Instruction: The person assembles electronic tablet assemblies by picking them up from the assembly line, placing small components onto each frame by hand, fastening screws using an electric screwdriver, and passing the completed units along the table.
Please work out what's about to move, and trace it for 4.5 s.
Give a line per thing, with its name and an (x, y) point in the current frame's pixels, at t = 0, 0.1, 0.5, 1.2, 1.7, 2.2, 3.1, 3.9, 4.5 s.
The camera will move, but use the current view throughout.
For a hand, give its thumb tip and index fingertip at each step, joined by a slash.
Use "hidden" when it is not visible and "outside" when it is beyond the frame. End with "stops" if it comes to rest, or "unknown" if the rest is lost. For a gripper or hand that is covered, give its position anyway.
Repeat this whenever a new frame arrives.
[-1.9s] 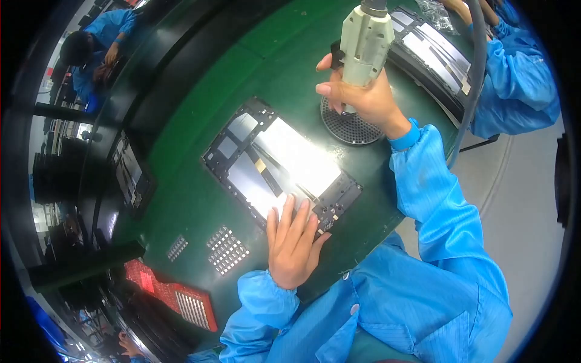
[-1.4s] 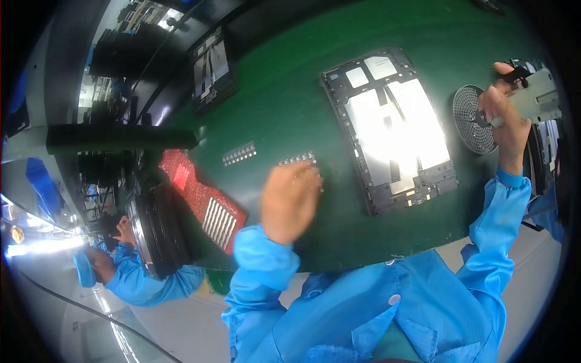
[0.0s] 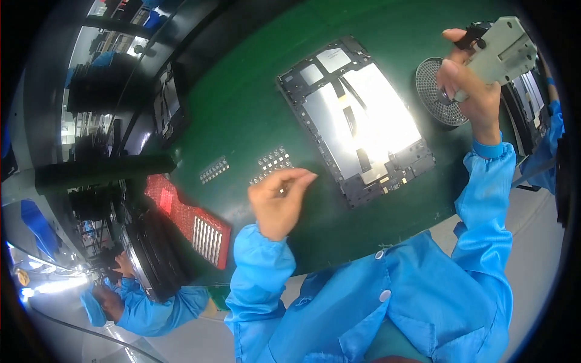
electric screwdriver: (497, 56) (498, 58) (500, 62) (499, 62) (506, 62) (424, 63) (374, 92) (478, 25) (474, 26)
tiny component: (317, 175) (326, 182) (338, 182) (342, 180) hidden hidden hidden hidden hidden
left hand: (309, 177)/(305, 172) (317, 184)/(314, 180) (332, 181)/(330, 175) (340, 174)/(333, 168) (346, 191)/(339, 175) (377, 182)/(365, 152) (379, 181)/(366, 155) (368, 188)/(362, 154) (371, 190)/(376, 174)
right hand: (452, 63)/(443, 31) (452, 66)/(443, 33) (454, 70)/(445, 35) (453, 71)/(446, 36) (455, 69)/(448, 34) (340, 119)/(338, 72) (322, 140)/(319, 104) (433, 35)/(434, 15) (431, 36)/(434, 19)

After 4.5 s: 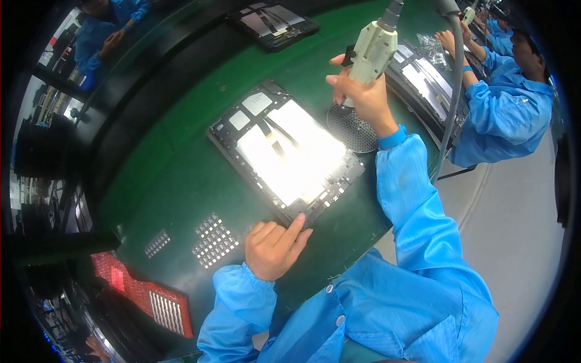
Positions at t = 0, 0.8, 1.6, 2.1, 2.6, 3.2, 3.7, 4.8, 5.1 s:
electric screwdriver: (371, 56) (324, 130) (258, 172) (249, 163) (309, 108) (276, 127) (301, 150) (311, 95) (350, 69)
black tablet assembly with silver panels: (286, 156) (286, 156) (286, 156) (286, 156) (231, 148) (165, 104) (128, 150) stops
black tablet assembly with silver panels: (272, 25) (272, 25) (272, 25) (272, 25) (272, 25) (272, 25) (272, 25) (253, 100) (275, 144)
left hand: (303, 233)/(302, 217) (310, 227)/(300, 209) (302, 229)/(294, 215) (324, 227)/(329, 213) (274, 197)/(260, 177) (164, 147)/(158, 135) (236, 103)/(228, 81) (208, 156)/(209, 118) (255, 220)/(251, 186)
right hand: (331, 79)/(334, 61) (265, 192)/(254, 152) (247, 221)/(230, 192) (244, 203)/(236, 176) (293, 156)/(283, 116) (286, 174)/(281, 143) (299, 181)/(289, 150) (314, 139)/(315, 112) (336, 104)/(342, 73)

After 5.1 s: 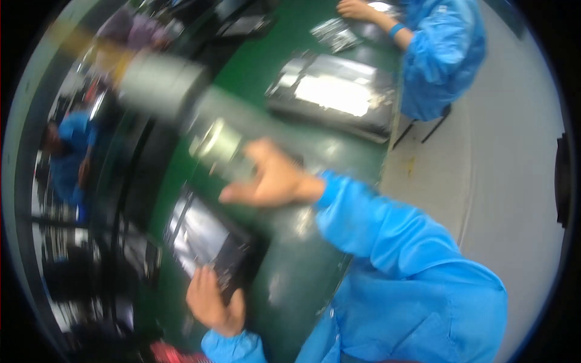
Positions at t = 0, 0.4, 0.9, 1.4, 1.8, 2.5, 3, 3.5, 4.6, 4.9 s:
electric screwdriver: (224, 152) (238, 137) (249, 161) (247, 133) (249, 130) (259, 133) (263, 128) (251, 144) (255, 140) (253, 155)
black tablet assembly with silver panels: (209, 240) (241, 259) (239, 254) (239, 255) (232, 248) stops
tiny component: hidden hidden hidden hidden hidden hidden hidden (225, 305) (248, 290) hidden
left hand: (233, 291)/(213, 273) (302, 301)/(292, 292) (291, 293)/(284, 283) (226, 278)/(193, 261) (264, 282)/(246, 274) (221, 312)/(209, 307) (212, 305)/(204, 299) (223, 307)/(216, 303) (266, 299)/(251, 290) (271, 299)/(250, 288)
right hand: (226, 193)/(220, 159) (223, 185)/(216, 161) (230, 212)/(217, 181) (229, 180)/(223, 157) (229, 178)/(226, 160) (236, 171)/(226, 144) (240, 167)/(228, 141) (235, 183)/(235, 177) (230, 185)/(223, 153) (231, 200)/(217, 167)

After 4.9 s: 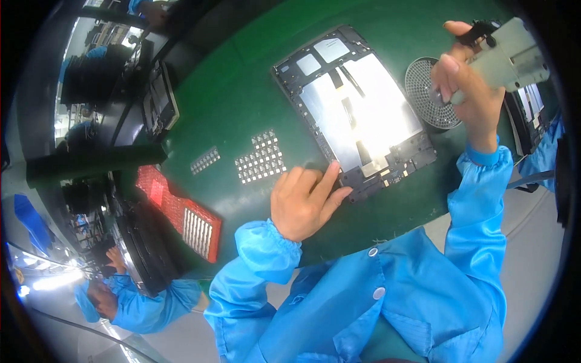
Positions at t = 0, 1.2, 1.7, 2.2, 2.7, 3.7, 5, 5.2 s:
electric screwdriver: (504, 60) (390, 102) (403, 104) (479, 29) (469, 31) (408, 66) (371, 113) (353, 108)
left hand: (339, 191)/(333, 164) (327, 169)/(336, 160) (322, 172)/(331, 162) (318, 171)/(333, 161) (322, 174)/(332, 161) (366, 187)/(358, 155) (368, 187)/(360, 161) (380, 198)/(381, 185)
right hand: (445, 62)/(439, 24) (318, 155)/(308, 121) (331, 157)/(324, 94) (429, 38)/(433, 19) (425, 41)/(429, 25) (327, 118)/(322, 77) (321, 146)/(319, 115) (312, 146)/(310, 111)

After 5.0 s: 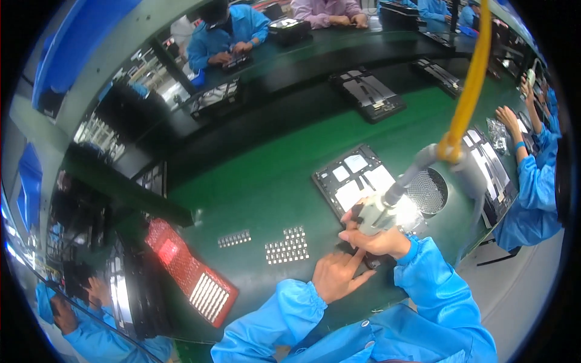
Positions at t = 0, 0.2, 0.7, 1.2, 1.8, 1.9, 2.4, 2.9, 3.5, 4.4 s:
electric screwdriver: (378, 213) (367, 210) (407, 168) (388, 188) (350, 198) (351, 197) (372, 176) (425, 146) (428, 158) (435, 150)
black tablet assembly with silver panels: (361, 192) (361, 192) (326, 164) (262, 138) (235, 146) stops
black tablet assembly with silver panels: (368, 93) (368, 93) (368, 93) (368, 93) (368, 93) (366, 100) (361, 118) (372, 206) (366, 218) (359, 218)
left hand: (369, 270)/(364, 250) (378, 276)/(380, 265) (334, 210)/(332, 195) (257, 171)/(256, 159) (345, 134)/(333, 115) (342, 131)/(332, 108) (323, 149)/(328, 125) (335, 264)/(340, 240) (358, 293)/(366, 276) (363, 285)/(373, 273)
right hand: (343, 235)/(344, 214) (339, 233)/(340, 210) (382, 200)/(378, 163) (368, 209)/(371, 177) (355, 223)/(357, 202) (356, 223)/(359, 201) (371, 208)/(374, 186) (407, 173)/(414, 145) (399, 178)/(404, 158) (407, 168)/(409, 155)

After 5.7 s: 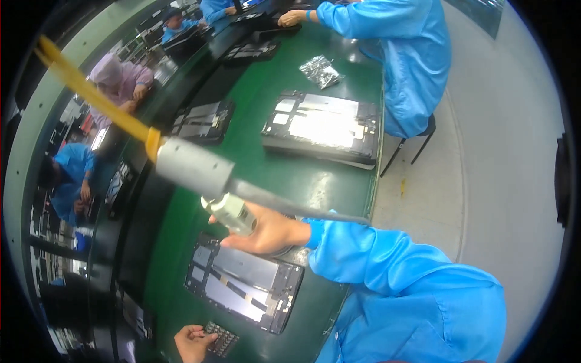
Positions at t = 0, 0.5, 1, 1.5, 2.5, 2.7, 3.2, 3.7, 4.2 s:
electric screwdriver: (231, 213) (225, 220) (243, 204) (246, 212) (217, 265) (202, 279) (207, 277) (214, 250) (247, 171)
tiny component: hidden hidden (255, 336) (260, 315) hidden hidden hidden hidden hidden
left hand: (214, 336)/(200, 331) (207, 338)/(203, 341) (250, 341)/(247, 338) (256, 318)/(252, 314) (272, 315)/(257, 307) (273, 312)/(258, 305) (273, 311)/(260, 305) (279, 314)/(261, 307) (289, 312)/(267, 306)
right hand: (224, 243)/(210, 212) (224, 252)/(211, 224) (233, 239)/(220, 220) (236, 241)/(215, 214) (212, 304)/(192, 277) (208, 320)/(189, 298) (214, 316)/(198, 299) (209, 286)/(188, 257) (231, 216)/(224, 193)

